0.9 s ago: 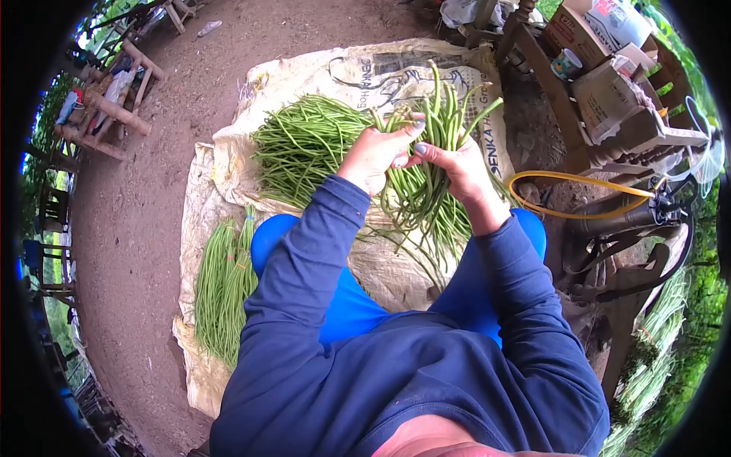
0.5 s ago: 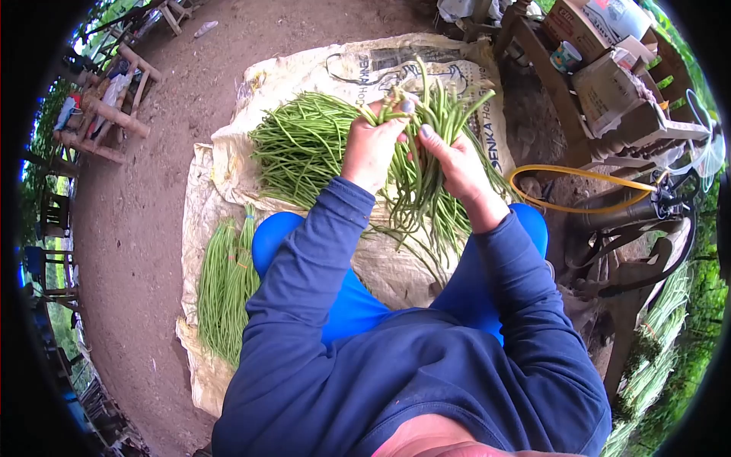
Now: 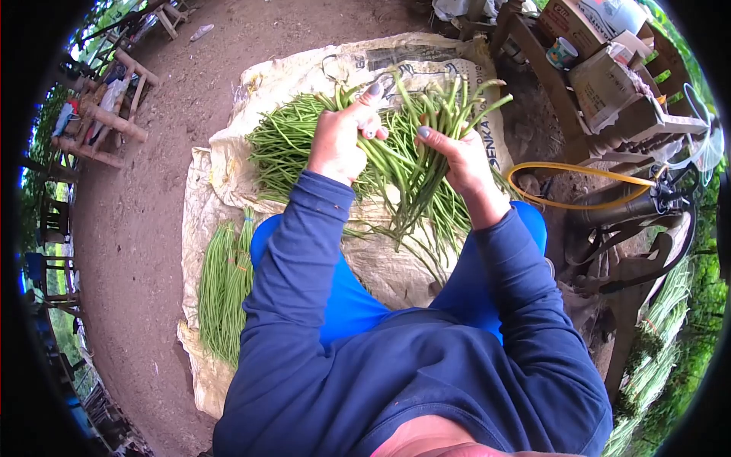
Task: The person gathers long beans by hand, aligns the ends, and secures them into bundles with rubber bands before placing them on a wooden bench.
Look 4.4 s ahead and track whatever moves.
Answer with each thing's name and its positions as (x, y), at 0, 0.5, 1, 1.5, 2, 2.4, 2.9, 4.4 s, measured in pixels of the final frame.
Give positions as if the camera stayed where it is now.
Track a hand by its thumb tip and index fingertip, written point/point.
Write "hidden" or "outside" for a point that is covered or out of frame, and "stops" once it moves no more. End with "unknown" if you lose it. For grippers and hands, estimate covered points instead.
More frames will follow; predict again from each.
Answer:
left hand: (371, 90)/(379, 102) (404, 125)/(413, 130) (415, 117)/(416, 116) (391, 97)/(409, 115) (411, 116)/(412, 114) (372, 89)/(393, 102) (415, 113)/(411, 112) (436, 142)/(436, 133)
right hand: (425, 131)/(424, 120) (415, 144)/(414, 136) (421, 141)/(413, 129) (432, 124)/(419, 126) (429, 136)/(420, 130) (484, 109)/(458, 132) (441, 121)/(432, 137) (447, 119)/(429, 108)

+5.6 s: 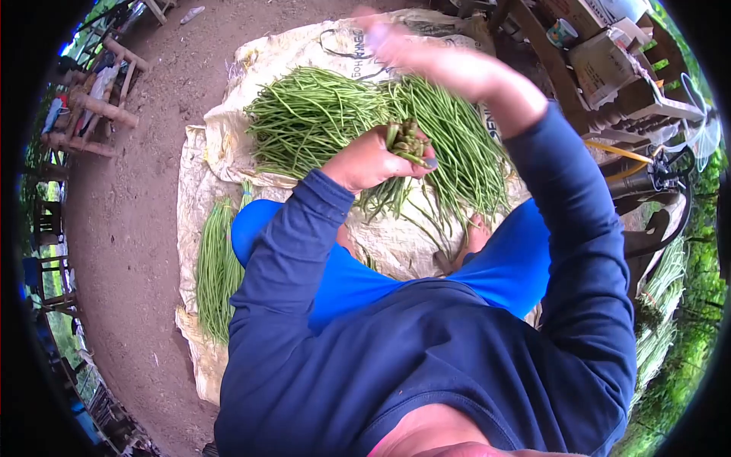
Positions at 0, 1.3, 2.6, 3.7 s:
bunch of green long beans: (397, 167) (403, 185) (456, 155) (443, 167)
left hand: (424, 172)/(430, 151) (445, 134)/(449, 115) (492, 153)/(476, 154) (465, 165)/(457, 164)
right hand: (380, 46)/(355, 23) (355, 121)/(358, 67) (502, 125)/(496, 119) (530, 243)/(529, 244)

